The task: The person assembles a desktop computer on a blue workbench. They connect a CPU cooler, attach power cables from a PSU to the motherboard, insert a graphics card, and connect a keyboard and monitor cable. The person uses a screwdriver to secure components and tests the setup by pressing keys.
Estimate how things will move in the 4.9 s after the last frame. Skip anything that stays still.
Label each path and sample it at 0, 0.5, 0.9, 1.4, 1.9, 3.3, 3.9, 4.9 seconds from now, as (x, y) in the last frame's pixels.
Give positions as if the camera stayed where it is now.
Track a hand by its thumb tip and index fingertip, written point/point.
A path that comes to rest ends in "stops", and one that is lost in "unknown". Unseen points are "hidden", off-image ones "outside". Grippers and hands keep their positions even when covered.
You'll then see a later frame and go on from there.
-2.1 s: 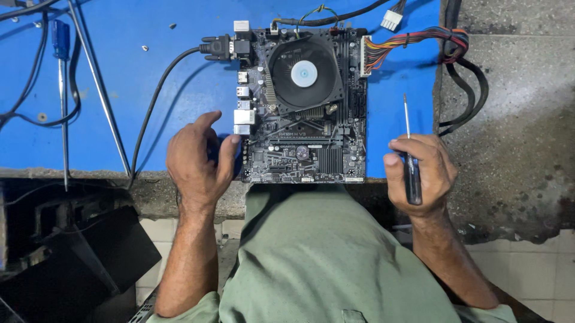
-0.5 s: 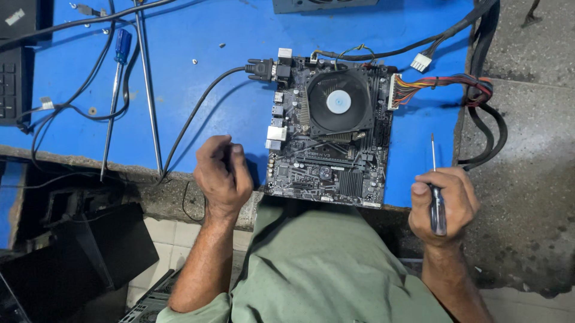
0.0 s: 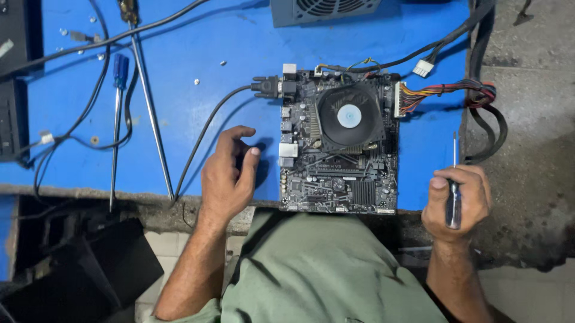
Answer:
small screwdriver with clear dark handle: (455, 187) (442, 184) (444, 195) (436, 193) (437, 193) (438, 187) (442, 184) (436, 179)
black power cord with plug: (193, 4) (193, 4) (193, 4) (193, 4) (193, 4) outside outside outside
left hand: (252, 149)/(245, 131) (249, 156)/(239, 134) (246, 155)/(238, 133) (247, 155)/(241, 135) (252, 157)/(244, 140) outside outside outside
right hand: (434, 175)/(442, 173) (429, 172)/(436, 168) (434, 182)/(439, 176) (428, 182)/(436, 179) (436, 180)/(441, 176) (421, 163)/(428, 166) (422, 162)/(428, 167) (414, 156)/(423, 160)

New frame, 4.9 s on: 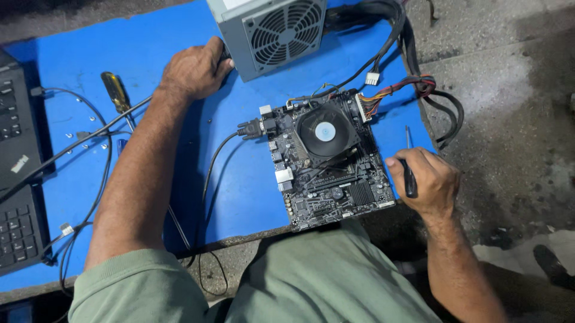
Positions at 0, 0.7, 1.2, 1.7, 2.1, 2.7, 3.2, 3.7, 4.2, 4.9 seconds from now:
small screwdriver with clear dark handle: (409, 167) (415, 167) (374, 236) (180, 196) (206, 190) (232, 185) stops
black power cord with plug: (221, 56) (205, 68) (210, 66) stops
green RAM stick: hidden hidden outside (529, 67) (554, 70) (485, 142) (456, 220) (382, 133) (365, 112) (359, 109)
left hand: (232, 64)/(216, 49) (217, 77)/(191, 39) (319, 238)/(318, 223) (195, 212)/(189, 221) (207, 209)/(191, 217) (419, 203)/(403, 174) (398, 206)/(405, 201) (327, 75)/(330, 65) (334, 85)/(335, 80) (331, 85)/(331, 79)
right hand: (389, 156)/(398, 157) (393, 160)/(402, 154) (412, 275)/(407, 223) (503, 84)/(549, 56) (514, 80)/(514, 87) (502, 129)/(466, 136) (451, 229)/(415, 190) (386, 147)/(383, 106) (373, 126)/(365, 103) (367, 123)/(360, 102)

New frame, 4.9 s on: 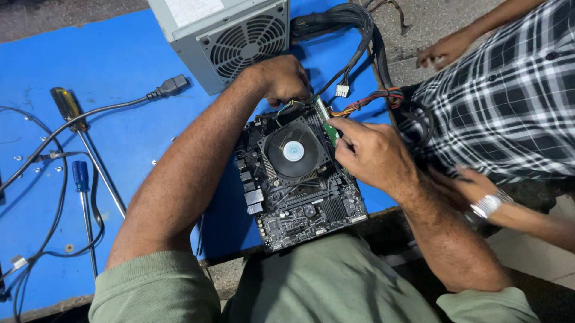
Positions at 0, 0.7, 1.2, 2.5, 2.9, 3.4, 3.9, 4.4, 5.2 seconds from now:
small screwdriver with clear dark handle: (200, 229) (200, 229) (200, 229) (200, 229) (200, 229) (200, 229) (200, 229) (200, 229) (204, 209)
black power cord with plug: (172, 86) (172, 86) (172, 86) (172, 86) (156, 82) (177, 60) (181, 59) (177, 59) (174, 111)
left hand: (306, 99)/(306, 93) (307, 98)/(306, 94) (309, 97)/(309, 92) (297, 91)/(308, 86) (173, 81)/(157, 65) (183, 65)/(180, 67) (189, 66)/(184, 72) (195, 63)/(181, 59) (202, 219)/(186, 223)
right hand: (338, 141)/(330, 120) (333, 142)/(326, 121) (328, 148)/(323, 127) (322, 128)/(314, 110) (323, 53)/(326, 20) outside outside outside (432, 236)/(399, 215)

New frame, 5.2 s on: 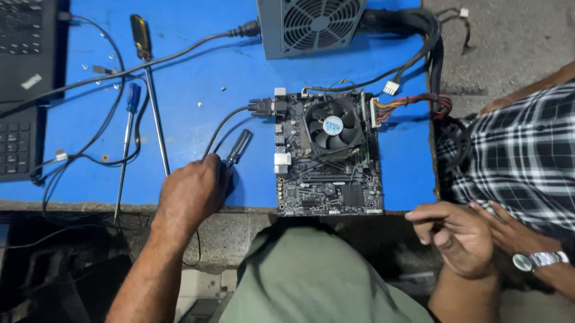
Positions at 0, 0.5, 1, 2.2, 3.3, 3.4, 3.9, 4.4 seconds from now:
small screwdriver with clear dark handle: (230, 161) (346, 254) (377, 269) (458, 231) (398, 180) (397, 180) (415, 174) (415, 165)
left hand: (226, 170)/(210, 170) (324, 270)/(305, 270) (335, 272)/(318, 275) (357, 259)/(336, 258) (322, 216)/(284, 185) (323, 216)/(285, 185) (322, 215)/(285, 184) (311, 210)/(267, 177)
right hand: (445, 238)/(415, 213) (380, 272)/(358, 232) (396, 281)/(398, 263) (442, 233)/(423, 233) (386, 186)/(380, 195) (385, 186)/(380, 193) (399, 179)/(391, 189) (407, 171)/(422, 186)

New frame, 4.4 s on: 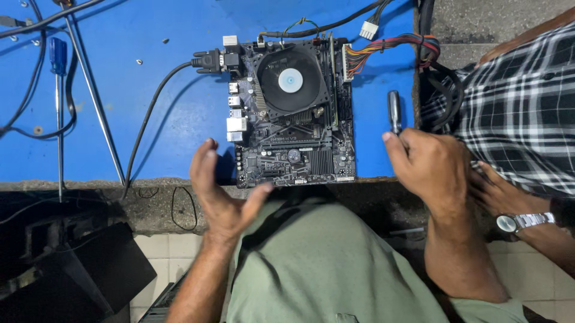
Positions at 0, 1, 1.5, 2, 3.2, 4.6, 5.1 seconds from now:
small screwdriver with clear dark handle: (396, 127) (378, 119) stops
left hand: (274, 184)/(211, 151) (213, 141)/(206, 120) (209, 152)/(204, 141) (210, 150)/(206, 148) (206, 136)/(200, 132) (237, 146)/(226, 120) (243, 143)/(229, 124)
right hand: (385, 135)/(404, 151) (390, 128)/(402, 142) (393, 121)/(409, 138) (346, 160)/(370, 148) (315, 188)/(315, 167) stops

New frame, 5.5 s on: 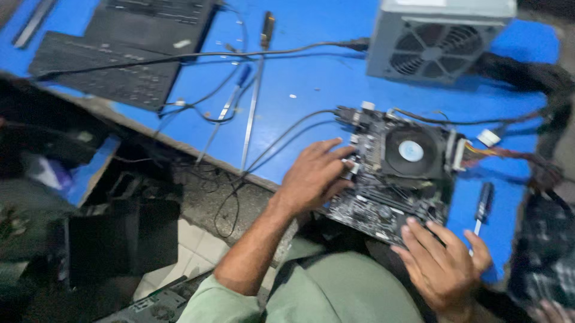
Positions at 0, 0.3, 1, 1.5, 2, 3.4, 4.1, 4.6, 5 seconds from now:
left hand: (350, 186)/(348, 167) (349, 186)/(345, 165) (347, 187)/(343, 166) (347, 187)/(343, 167) (347, 186)/(343, 165) (346, 185)/(343, 164) (346, 184)/(344, 163) (346, 178)/(344, 156) (348, 179)/(346, 156)
right hand: (401, 249)/(409, 233) (405, 242)/(412, 225) (406, 243)/(413, 225) (405, 243)/(412, 227) (407, 244)/(413, 226) (403, 238)/(409, 226) (393, 242)/(402, 227) stops

